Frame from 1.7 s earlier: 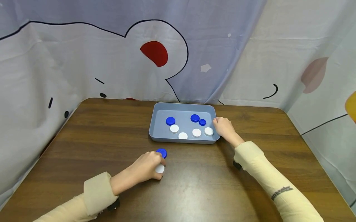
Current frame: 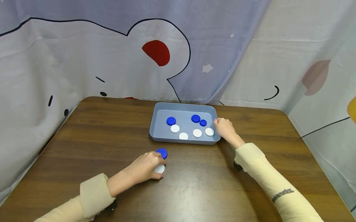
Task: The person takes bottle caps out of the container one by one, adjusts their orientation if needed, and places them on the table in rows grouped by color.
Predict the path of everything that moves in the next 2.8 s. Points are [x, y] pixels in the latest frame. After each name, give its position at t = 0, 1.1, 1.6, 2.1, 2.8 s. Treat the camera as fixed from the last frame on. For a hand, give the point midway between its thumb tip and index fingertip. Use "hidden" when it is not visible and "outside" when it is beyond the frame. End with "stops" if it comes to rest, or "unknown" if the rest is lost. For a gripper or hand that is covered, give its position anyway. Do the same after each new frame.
left hand: [162, 169] [162, 160] [163, 153] [167, 144] [174, 129]

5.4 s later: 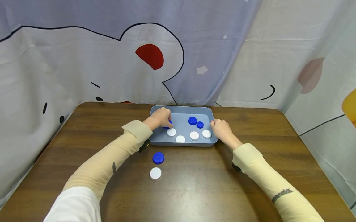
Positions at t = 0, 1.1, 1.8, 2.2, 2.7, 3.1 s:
blue bottle cap: [170, 123] [170, 123] [171, 121] [173, 121] [173, 125] [174, 130]
left hand: [169, 124] [169, 124] [169, 123] [172, 122] [172, 126] [173, 132]

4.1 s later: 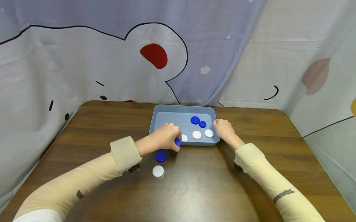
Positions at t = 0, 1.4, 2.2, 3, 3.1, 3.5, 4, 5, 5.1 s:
blue bottle cap: [177, 142] [178, 156] [177, 157] [177, 158] stops
left hand: [177, 144] [178, 158] [177, 159] [178, 160] [178, 160] [178, 160] [179, 159] [179, 151] [178, 150]

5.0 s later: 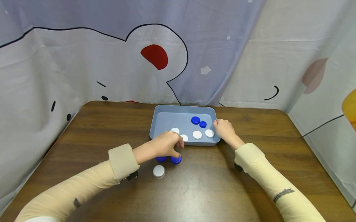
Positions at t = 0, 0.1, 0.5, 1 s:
left hand: [179, 151] [179, 149] [177, 142] [175, 136]

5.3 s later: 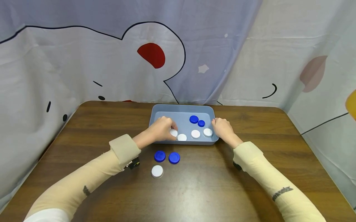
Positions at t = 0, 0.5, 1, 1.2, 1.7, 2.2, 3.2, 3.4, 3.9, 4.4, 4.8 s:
white bottle cap: [174, 133] [176, 136] [178, 150] [177, 154] [177, 164] [175, 171] stops
left hand: [175, 134] [178, 137] [180, 151] [179, 155] [178, 165] [176, 171] stops

